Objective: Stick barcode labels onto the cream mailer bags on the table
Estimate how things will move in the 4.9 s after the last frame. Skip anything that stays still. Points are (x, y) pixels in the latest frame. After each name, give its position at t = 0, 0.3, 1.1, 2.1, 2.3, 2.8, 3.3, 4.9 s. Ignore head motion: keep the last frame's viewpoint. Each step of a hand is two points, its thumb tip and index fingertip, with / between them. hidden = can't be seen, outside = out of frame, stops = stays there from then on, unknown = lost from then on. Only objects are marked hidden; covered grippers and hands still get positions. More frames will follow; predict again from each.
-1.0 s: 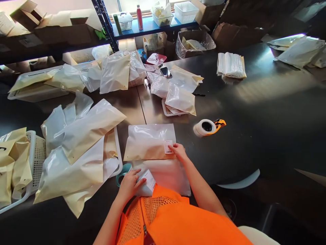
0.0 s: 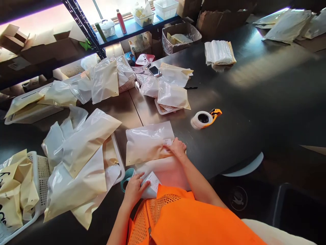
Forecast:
cream mailer bag: (164, 172) (164, 172) (164, 172) (162, 177) (162, 175) (245, 168) (175, 151) (164, 150)
label roll with blue backing strip: (146, 184) (146, 183) (142, 176) (141, 188) (142, 188) (137, 197) (135, 196) (145, 187)
white barcode label: hidden hidden (146, 174) (202, 145) (205, 166) (299, 104) (132, 129) (186, 147)
left hand: (149, 181)/(144, 189) (147, 180)/(143, 188) (140, 177)/(142, 180) (140, 183)/(132, 192) (139, 184)/(131, 193) (134, 188)/(127, 198) (131, 190)/(127, 200) (146, 180)/(141, 191)
right hand: (165, 145)/(175, 142) (172, 140)/(175, 134) (150, 161)/(151, 148) (189, 165)/(201, 153) (185, 177)/(202, 166) (253, 166)/(280, 127) (147, 130)/(134, 130) (194, 140)/(198, 131)

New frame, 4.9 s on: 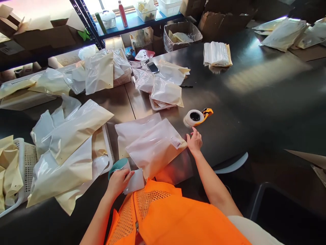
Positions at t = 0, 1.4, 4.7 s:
label roll with blue backing strip: (131, 177) (154, 130) hidden
left hand: (133, 171)/(127, 180) (129, 173)/(126, 170) (17, 238)/(67, 217)
right hand: (184, 135)/(189, 128) (150, 139)/(156, 136) unknown

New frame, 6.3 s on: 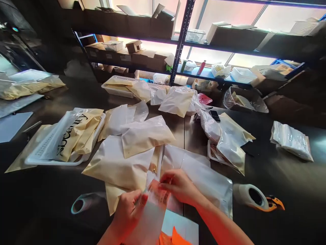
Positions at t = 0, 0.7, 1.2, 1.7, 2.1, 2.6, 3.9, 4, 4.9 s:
cream mailer bag: (147, 135) (145, 135) (144, 137) (191, 164) (199, 169) stops
label roll with blue backing strip: (152, 211) (131, 165) (132, 164) (136, 187) (154, 190) (139, 228) (101, 199) (101, 198) (108, 191)
white barcode label: (155, 185) (165, 135) (164, 135) (212, 176) (216, 186) stops
left hand: (145, 194)/(134, 209) (125, 151)/(124, 157) (127, 153)/(125, 159) (132, 173)/(128, 165) (147, 195)/(143, 171) (127, 213)/(134, 204) (106, 179)/(108, 189) (106, 179)/(108, 188) (112, 176)/(112, 181)
right hand: (160, 181)/(162, 183) (163, 132)/(167, 134) (167, 127)/(169, 130) (212, 170)/(215, 171) (155, 205)/(148, 188) (157, 237)/outside (132, 169)/(143, 162) (132, 169)/(145, 160) (125, 174)/(129, 161)

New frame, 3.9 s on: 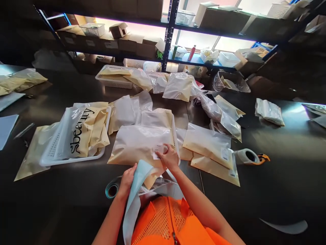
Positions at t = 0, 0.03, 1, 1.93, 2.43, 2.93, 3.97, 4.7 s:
cream mailer bag: (140, 145) (140, 145) (140, 145) (139, 146) (182, 145) (219, 145) stops
white plastic basket: (173, 142) (173, 142) (173, 142) (173, 142) (173, 142) (173, 142) (173, 142) (174, 149)
label roll with blue backing strip: (139, 180) (138, 180) (139, 174) (138, 172) (151, 192) (179, 189) (177, 176) (166, 162)
white barcode label: (158, 152) (158, 151) (159, 151) (159, 152) (199, 155) (238, 157) stops
left hand: (139, 164)/(140, 172) (139, 163)/(140, 171) (140, 162)/(139, 166) (137, 165)/(138, 167) (149, 178)/(147, 183) (175, 180)/(172, 174) (177, 165)/(173, 167) (163, 160)/(162, 170)
right hand: (157, 152)/(164, 145) (157, 152)/(166, 143) (154, 157)/(154, 145) (171, 146)/(168, 145) unknown

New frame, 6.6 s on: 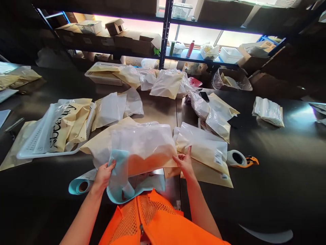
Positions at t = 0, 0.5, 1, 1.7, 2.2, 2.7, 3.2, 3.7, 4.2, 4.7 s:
cream mailer bag: (145, 150) (146, 152) (146, 152) (146, 152) (146, 152) (176, 150) (208, 147) stops
white plastic basket: (145, 173) hidden hidden hidden hidden (130, 169) stops
label roll with blue backing strip: (119, 174) hidden hidden (119, 173) (119, 174) (121, 173) (135, 170) (140, 186) (143, 192) (147, 190)
white barcode label: (188, 147) (191, 156) (165, 158) (165, 157) (165, 157) (193, 156) (225, 155) stops
white barcode label: hidden hidden hidden hidden hidden hidden hidden hidden (140, 191) (147, 184)
right hand: (173, 155)/(187, 147) (183, 155)/(189, 151) (163, 154)/(166, 156) (171, 153)/(181, 151) (176, 146)/(177, 142) unknown

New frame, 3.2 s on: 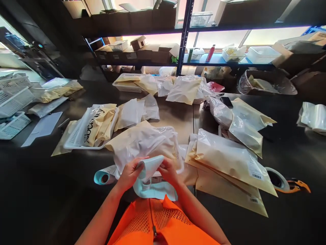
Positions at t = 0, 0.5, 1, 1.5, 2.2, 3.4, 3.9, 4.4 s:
label roll with blue backing strip: (149, 170) (152, 186) (156, 192) (159, 192) (134, 186) (139, 187) (137, 173) (140, 173)
white barcode label: hidden hidden (153, 191) (159, 186) (169, 137) (143, 98) (168, 155) (168, 156)
left hand: (145, 166)/(149, 161) (145, 174)/(151, 168) (148, 179)/(155, 181) (157, 183)/(151, 192) (129, 174)/(125, 187) (138, 172)/(139, 177) (137, 168)/(138, 171) (138, 169)/(137, 170)
right hand: (153, 166)/(151, 163) (154, 184)/(151, 164) (154, 192)/(152, 172) (159, 181)/(163, 183) (150, 148)/(166, 141) (151, 117)/(146, 103) (167, 152)/(172, 153) (166, 156)/(171, 154)

